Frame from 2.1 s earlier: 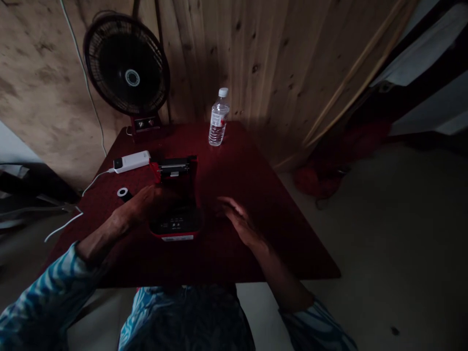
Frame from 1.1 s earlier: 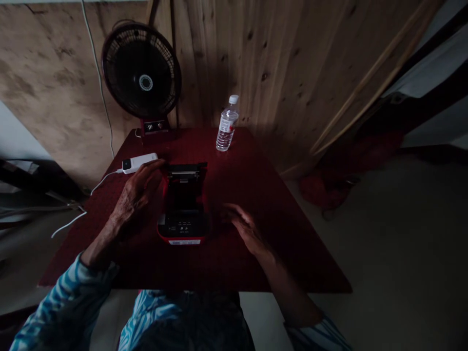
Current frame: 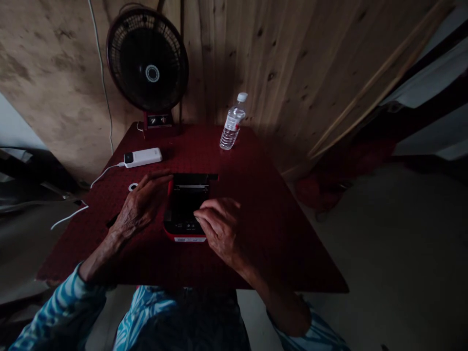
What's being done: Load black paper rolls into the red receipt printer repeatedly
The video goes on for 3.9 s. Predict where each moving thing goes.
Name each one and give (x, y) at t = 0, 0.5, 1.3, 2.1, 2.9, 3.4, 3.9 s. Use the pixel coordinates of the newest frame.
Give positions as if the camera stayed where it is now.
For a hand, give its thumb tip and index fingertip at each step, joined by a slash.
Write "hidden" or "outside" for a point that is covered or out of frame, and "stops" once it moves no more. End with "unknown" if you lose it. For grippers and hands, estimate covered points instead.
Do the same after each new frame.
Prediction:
left hand: (162, 191)/(176, 179) (160, 216)/(178, 205) (159, 217)/(171, 203) (170, 209)/(169, 186) (185, 195)/(195, 196) (186, 196)/(193, 196) (216, 212)/(218, 195)
right hand: (200, 216)/(194, 220) (202, 241)/(194, 235) (218, 217)/(205, 207) (225, 212)/(216, 205) (220, 216)/(211, 205) (223, 216)/(212, 205) (239, 200)/(231, 192)

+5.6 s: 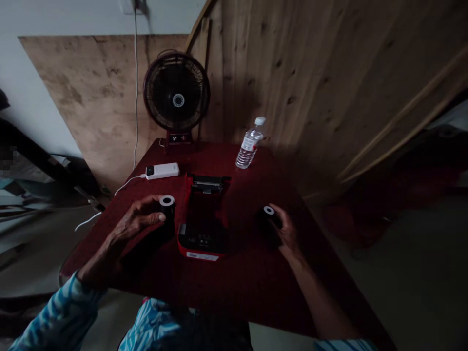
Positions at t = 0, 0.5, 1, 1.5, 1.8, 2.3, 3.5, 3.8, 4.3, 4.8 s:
right hand: (265, 215)/(267, 204) (278, 227)/(280, 212) (289, 236)/(286, 217) (297, 230)/(297, 218) (303, 227)/(306, 219) (211, 220)/(210, 211) (228, 205)/(221, 199) (226, 237)/(217, 221) (242, 236)/(233, 220) (240, 232)/(234, 220)

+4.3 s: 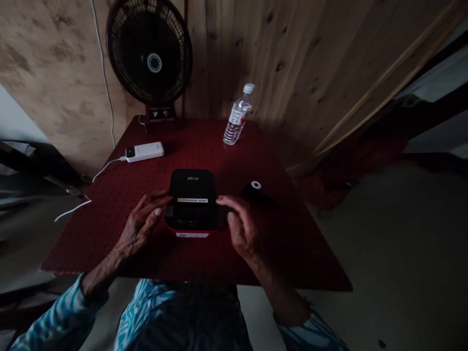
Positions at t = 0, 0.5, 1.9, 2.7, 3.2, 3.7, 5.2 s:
black paper roll with white core: (254, 190) (254, 190) (254, 190) (254, 190) (253, 190) (250, 214) (191, 188)
left hand: (162, 209)/(171, 195) (172, 207)/(172, 179) (195, 196)/(201, 198) (142, 186)/(139, 180) (128, 184)/(127, 165) (168, 227)/(180, 215) (186, 191)/(196, 185)
right hand: (231, 212)/(222, 198) (229, 208)/(223, 198) (216, 215)/(208, 206) (219, 225)/(212, 232) (255, 185)/(255, 172) (269, 208)/(257, 197) (232, 274)/(211, 260)

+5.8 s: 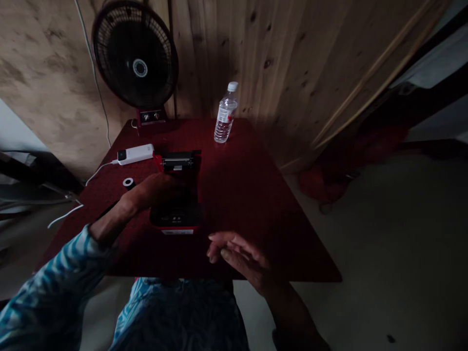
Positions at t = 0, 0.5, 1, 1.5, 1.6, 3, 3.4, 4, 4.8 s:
left hand: (177, 193)/(186, 193) (173, 217)/(180, 216) (172, 233)/(187, 226) (158, 220)/(162, 200) (156, 221)/(163, 203) (158, 206)/(160, 181) (166, 193)/(175, 185) (175, 188)/(185, 191) (189, 200)/(185, 184)
right hand: (222, 250)/(208, 241) (216, 196)/(211, 188) (202, 169)/(193, 165) (202, 211)/(191, 203) (203, 213)/(191, 205) (207, 198)/(198, 194) unknown

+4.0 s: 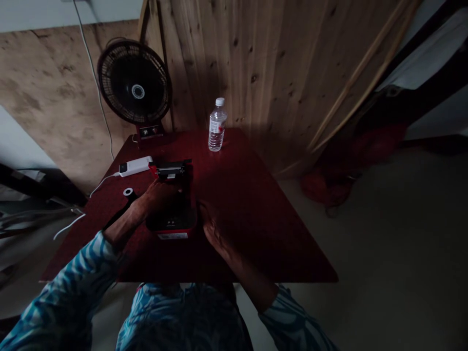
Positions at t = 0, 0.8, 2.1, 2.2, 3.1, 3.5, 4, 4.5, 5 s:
black paper roll with white core: hidden (180, 197) (229, 190) stops
left hand: (172, 196)/(181, 198) (178, 202)/(176, 189) (128, 194)/(129, 190) (136, 197)/(140, 188) unknown

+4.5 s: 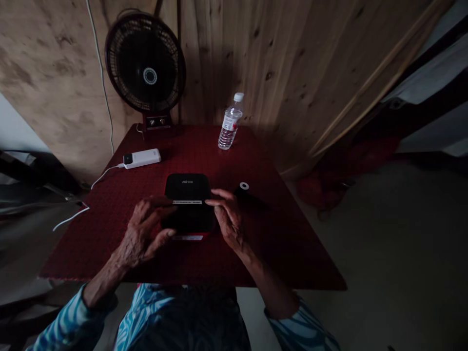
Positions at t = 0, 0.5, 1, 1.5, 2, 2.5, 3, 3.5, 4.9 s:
black paper roll with white core: (243, 191) (243, 191) (243, 191) (243, 191) (243, 191) (243, 191) (243, 191) (243, 191) (181, 195)
black paper roll with white core: hidden hidden hidden hidden hidden hidden (132, 181) hidden (137, 192)
left hand: (173, 231)/(179, 211) (162, 221)/(172, 205) (165, 210)/(163, 187) (167, 210)/(169, 186) (178, 197)/(186, 193) (184, 198)/(193, 197) (136, 185)/(135, 170) unknown
right hand: (216, 208)/(204, 205) (216, 212)/(204, 205) (218, 212)/(210, 199) (225, 211)/(218, 197) (227, 209)/(218, 197) (230, 208)/(221, 195) (232, 207)/(224, 195) (253, 185)/(251, 173) (250, 225)/(238, 213)

